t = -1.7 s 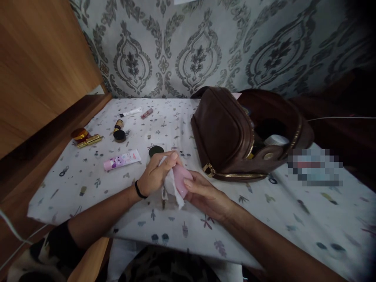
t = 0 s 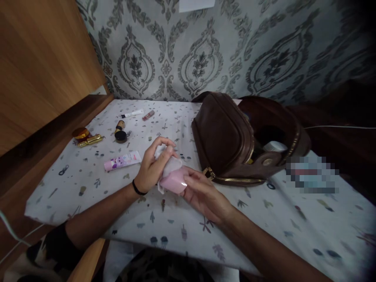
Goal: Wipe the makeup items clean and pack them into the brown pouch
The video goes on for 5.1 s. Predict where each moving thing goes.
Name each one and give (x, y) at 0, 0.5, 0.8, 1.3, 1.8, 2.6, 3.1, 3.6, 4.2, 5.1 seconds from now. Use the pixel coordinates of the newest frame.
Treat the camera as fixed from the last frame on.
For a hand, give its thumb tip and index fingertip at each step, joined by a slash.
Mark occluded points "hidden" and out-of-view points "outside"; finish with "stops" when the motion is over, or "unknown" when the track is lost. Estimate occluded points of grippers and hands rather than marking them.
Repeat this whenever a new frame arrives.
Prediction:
pink cosmetic jar: (176, 179) (187, 171) (188, 164) (189, 157) (182, 181) (188, 163) (181, 176) (191, 163) (193, 161) (189, 166)
white wipe: (168, 163) (178, 167) (172, 158) (189, 171) (180, 170) (181, 175) (180, 162) (163, 170) (179, 166) (185, 177)
left hand: (174, 146)/(174, 148) (195, 182)/(190, 151) (177, 159)/(176, 145) (190, 174)/(195, 160) (188, 165)/(185, 162) (192, 183)/(194, 149) (180, 152)/(178, 163) (171, 155)/(171, 141) (182, 160)/(174, 155) (188, 173)/(197, 158)
right hand: (184, 174)/(174, 169) (189, 161)/(179, 161) (195, 161)/(187, 155) (199, 157)/(187, 158) (187, 169)/(177, 164) (187, 161)/(180, 165) (191, 165)/(177, 168) (198, 156)/(184, 162) (199, 156)/(189, 156) (191, 162)/(181, 165)

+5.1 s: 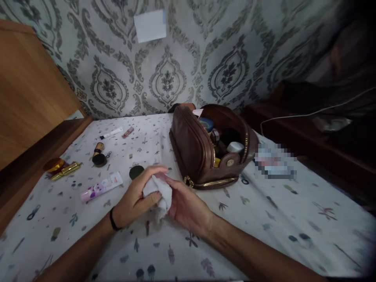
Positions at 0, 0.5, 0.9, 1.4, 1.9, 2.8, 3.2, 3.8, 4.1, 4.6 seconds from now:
pink cosmetic jar: (162, 182) (158, 192) (152, 197) (286, 70) (210, 95) (201, 111) hidden hidden hidden hidden
white wipe: (158, 193) (150, 192) (171, 164) (200, 126) (197, 129) (197, 129) (193, 111) (187, 107) (185, 107) (141, 133)
left hand: (161, 189)/(168, 172) (151, 170)/(152, 165) unknown
right hand: (163, 177)/(156, 181) (149, 209)/(158, 180) (157, 222)/(153, 187) (289, 86)/(299, 49) (212, 100)/(209, 87) (208, 116)/(197, 116) (210, 105)/(200, 105) (211, 107)/(198, 111) (211, 104)/(200, 108) (256, 104)/(236, 106)

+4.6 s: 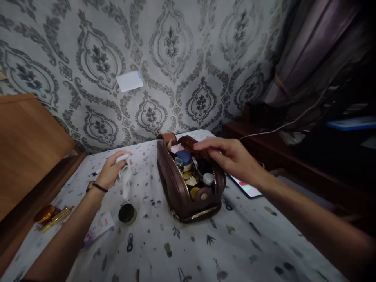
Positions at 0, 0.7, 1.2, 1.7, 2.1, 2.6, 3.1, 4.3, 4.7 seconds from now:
white wipe: (125, 175) (59, 209) (61, 211) (84, 211) (128, 230) (66, 229) (81, 213) (124, 217) (134, 225)
red jar with gold lid: (46, 215) hidden hidden hidden (128, 241) (136, 223) (137, 221) (134, 221) (137, 221)
gold makeup tube: (56, 219) (56, 219) (56, 219) (56, 219) (56, 219) (72, 221) (87, 207) (79, 222) (79, 222)
left hand: (127, 163)/(131, 156) (51, 205)/(53, 200) (60, 206)/(58, 205) (80, 198)/(88, 196) (122, 216)/(122, 221) (62, 235)/(69, 225) (77, 218)/(87, 206) (128, 209)/(122, 221) (138, 256)/(147, 214)
right hand: (206, 150)/(194, 151) (143, 246)/(126, 261) (139, 240)/(127, 243) (125, 234)/(124, 227) (127, 229)/(125, 226) (132, 214)/(127, 223) (134, 213)/(129, 223) (131, 225)/(125, 233) (134, 227)/(137, 227)

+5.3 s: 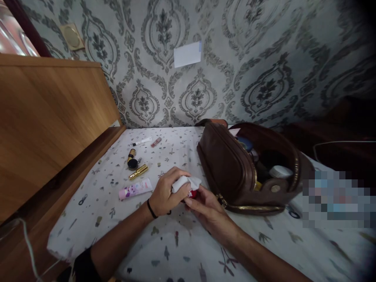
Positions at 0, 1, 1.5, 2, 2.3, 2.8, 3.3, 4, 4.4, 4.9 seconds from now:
white wipe: (185, 184) (182, 178) (190, 178) (190, 184) (187, 185) (185, 182) (184, 185) (184, 183) (181, 184) (181, 177)
red jar with gold lid: (193, 193) (192, 189) (199, 184) (195, 192) (190, 196) (189, 196) (188, 198) (190, 199) (188, 198) (187, 195)
left hand: (189, 184)/(193, 179) (183, 177)/(182, 183) (193, 190)/(189, 165) (196, 206)/(192, 168) (188, 187)/(188, 178) (186, 178)/(192, 183) (186, 181)/(186, 185) (194, 191)/(196, 193) (184, 183)/(186, 187) (181, 175)/(185, 189)
right hand: (184, 197)/(182, 185) (184, 196)/(184, 178) (192, 188)/(194, 178) (196, 184)/(190, 179) (193, 189)/(189, 188) (192, 191)/(186, 177) (188, 196)/(183, 187) (194, 189)/(187, 184) (189, 194)/(182, 191) (190, 191)/(182, 188)

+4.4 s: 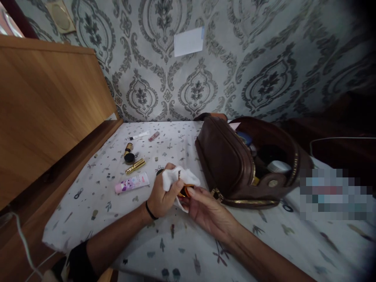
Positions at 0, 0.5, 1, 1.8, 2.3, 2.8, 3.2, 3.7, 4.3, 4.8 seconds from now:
white wipe: (179, 178) (178, 172) (175, 174) (177, 175) (182, 177) (183, 191) (183, 200) (220, 189) (246, 191) (243, 191)
red jar with gold lid: (185, 193) (184, 189) (183, 191) (187, 186) (188, 190) (296, 147) (275, 147) (289, 138) (293, 136) (293, 141)
left hand: (182, 177)/(183, 182) (179, 169)/(182, 183) (180, 171)/(181, 185) (188, 182)/(194, 175) (182, 183)/(185, 176) unknown
right hand: (186, 189)/(180, 185) (187, 185)/(179, 182) (183, 192)/(177, 182) (192, 181)/(185, 178) (197, 188)/(191, 181) (299, 162)/(299, 138) (276, 151)/(268, 141) (289, 134)/(284, 133) (290, 128)/(289, 134) (291, 136)/(286, 136)

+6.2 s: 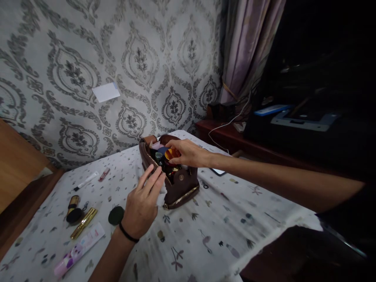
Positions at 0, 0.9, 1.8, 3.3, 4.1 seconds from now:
white wipe: (161, 197) (162, 197) (85, 211) (112, 213) (123, 209)
red jar with gold lid: (172, 155) (170, 163) stops
green jar with dark lid: (116, 216) (116, 216) (116, 216) (122, 226) (131, 210)
left hand: (145, 198)/(166, 174) (145, 199)/(166, 174) (85, 207)/(93, 195) (116, 207)/(115, 210) (132, 211)/(128, 199)
right hand: (171, 162)/(165, 150) (168, 157)/(166, 157) (133, 224)/(130, 222) (114, 245)/(121, 214) (129, 220)/(126, 207)

